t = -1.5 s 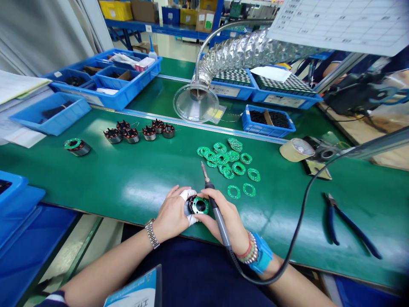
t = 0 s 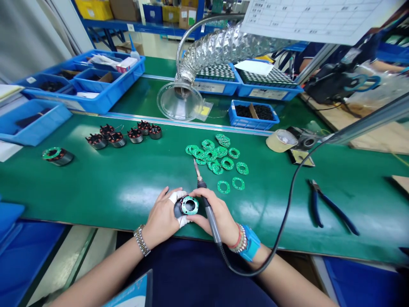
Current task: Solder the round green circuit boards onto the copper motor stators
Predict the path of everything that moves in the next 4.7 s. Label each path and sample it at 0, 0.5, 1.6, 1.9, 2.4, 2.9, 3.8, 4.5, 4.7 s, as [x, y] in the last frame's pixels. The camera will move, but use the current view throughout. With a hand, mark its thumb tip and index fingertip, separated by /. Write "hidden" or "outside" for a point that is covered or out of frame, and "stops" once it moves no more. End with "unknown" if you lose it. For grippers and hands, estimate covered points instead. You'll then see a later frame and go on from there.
soldering iron: [208, 208] [207, 209] [211, 205] [208, 203] [218, 184] [227, 199] [198, 205] [222, 193] [216, 200]
round green circuit board: [190, 206] [191, 205] [191, 206] [191, 204] [196, 193] [207, 209] [187, 209] [199, 197] [200, 197]
right hand: [188, 218]/[193, 195] [189, 215]/[193, 195] [184, 223]/[192, 192] [185, 216]/[191, 189] [198, 200]/[199, 178] [210, 222]/[212, 190] [188, 223]/[178, 202] [200, 195]/[194, 181] [208, 200]/[194, 192]

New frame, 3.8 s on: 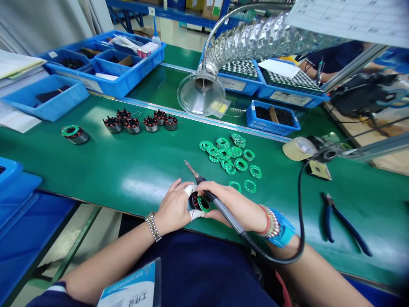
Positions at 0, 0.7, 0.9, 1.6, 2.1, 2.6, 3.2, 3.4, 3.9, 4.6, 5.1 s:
soldering iron: [216, 201] [242, 193] [234, 199] [226, 210] [222, 206] [216, 201] [215, 204] [217, 207] [215, 207] [223, 208] [226, 207]
round green circuit board: [204, 203] [216, 193] [216, 193] [210, 200] [206, 199] [202, 197] [203, 200] [204, 203] [205, 199] [205, 199] [209, 199]
left hand: [203, 212]/[200, 191] [205, 215]/[200, 192] [205, 215]/[200, 191] [204, 212]/[201, 190] [201, 210]/[200, 190] [198, 208]/[200, 189] [198, 210]/[200, 189] [197, 210]/[200, 190] [195, 207]/[200, 190] [187, 198]/[188, 193] [198, 196]/[198, 198]
right hand: [204, 217]/[196, 194] [218, 191]/[213, 177] [224, 198]/[212, 188] [207, 209]/[205, 194] [198, 208]/[207, 187] [194, 201]/[205, 185] [197, 212]/[200, 188] [198, 215]/[199, 192] [201, 205]/[203, 189] [203, 213]/[210, 191] [207, 206]/[208, 190]

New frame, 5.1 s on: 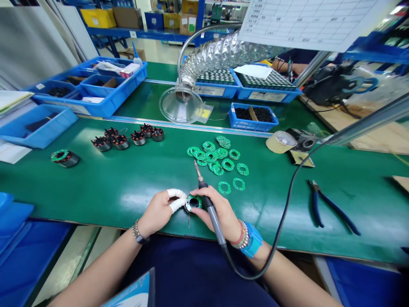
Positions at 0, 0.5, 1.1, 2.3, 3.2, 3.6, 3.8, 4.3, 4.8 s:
soldering iron: [211, 209] [207, 217] [242, 204] [216, 210] stops
left hand: [186, 202]/[186, 203] [187, 198]/[186, 203] [188, 202]/[184, 204] [186, 201]/[183, 203] [179, 218]/[185, 204] [177, 217]/[181, 202] [178, 221]/[183, 203] [183, 214]/[190, 197] [181, 214]/[189, 203]
right hand: [193, 210]/[193, 195] [196, 210]/[190, 203] [221, 202]/[216, 199] [197, 215]/[193, 196] [198, 214]/[194, 196] stops

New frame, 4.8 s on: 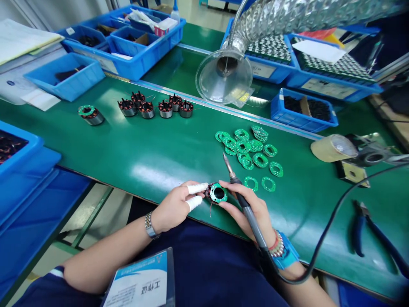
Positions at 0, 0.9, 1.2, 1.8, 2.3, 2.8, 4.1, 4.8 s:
soldering iron: [246, 208] [244, 209] [241, 209] [239, 207] [237, 202] [240, 203] stops
left hand: [204, 198]/[213, 189] [207, 202]/[210, 185] [209, 201]/[211, 188] [210, 200]/[212, 186] [217, 207]/[215, 178] [214, 202]/[214, 179] [217, 194]/[212, 195] [214, 196]/[209, 197]
right hand: [222, 204]/[225, 187] [219, 206]/[226, 186] [217, 204]/[222, 186] [217, 204]/[223, 186] [212, 202]/[216, 181] [215, 202]/[218, 183] stops

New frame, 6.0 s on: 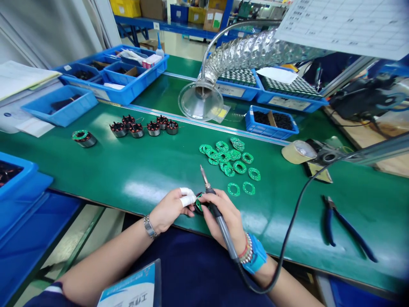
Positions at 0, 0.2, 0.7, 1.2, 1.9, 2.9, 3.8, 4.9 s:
soldering iron: [219, 217] [225, 215] [221, 216] [261, 225] [260, 216] [259, 220] [223, 214] [225, 214]
left hand: [200, 198]/[197, 202] [198, 201]/[196, 203] [199, 201]/[196, 205] [199, 200]/[195, 204] [198, 200]/[194, 204] [198, 199]/[195, 204] [199, 198]/[196, 203] [193, 215]/[202, 199]
right hand: [207, 208]/[202, 198] [212, 206]/[210, 195] [206, 211]/[203, 194] [237, 218]/[230, 208] [233, 210]/[226, 204] [235, 214]/[227, 208] [206, 213]/[207, 196] [207, 213]/[210, 197]

